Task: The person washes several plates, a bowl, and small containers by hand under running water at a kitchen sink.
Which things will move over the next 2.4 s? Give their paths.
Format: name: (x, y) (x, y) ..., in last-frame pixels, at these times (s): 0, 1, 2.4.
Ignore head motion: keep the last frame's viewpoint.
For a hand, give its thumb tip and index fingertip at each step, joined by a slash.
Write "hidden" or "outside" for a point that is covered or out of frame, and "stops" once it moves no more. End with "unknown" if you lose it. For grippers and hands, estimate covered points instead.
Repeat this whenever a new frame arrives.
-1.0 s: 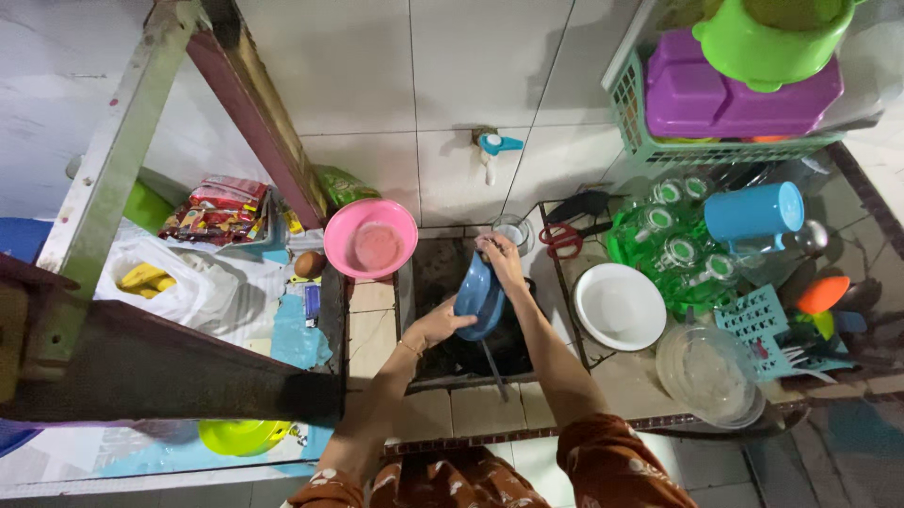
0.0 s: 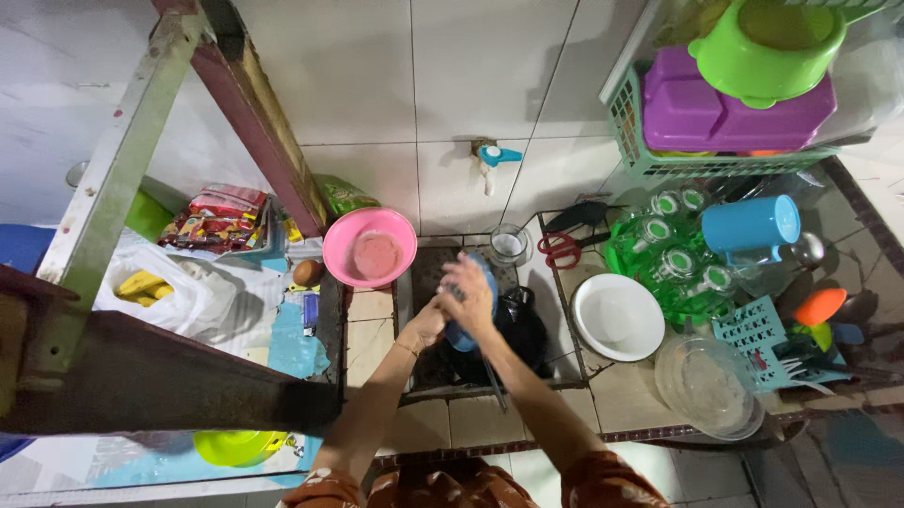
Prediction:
blue plastic bowl: (469, 305) (464, 327) (465, 315)
small dish sponge: (452, 288) (458, 284) (469, 269)
right hand: (447, 286)/(449, 278) (451, 282)/(454, 269) (462, 271)/(463, 262)

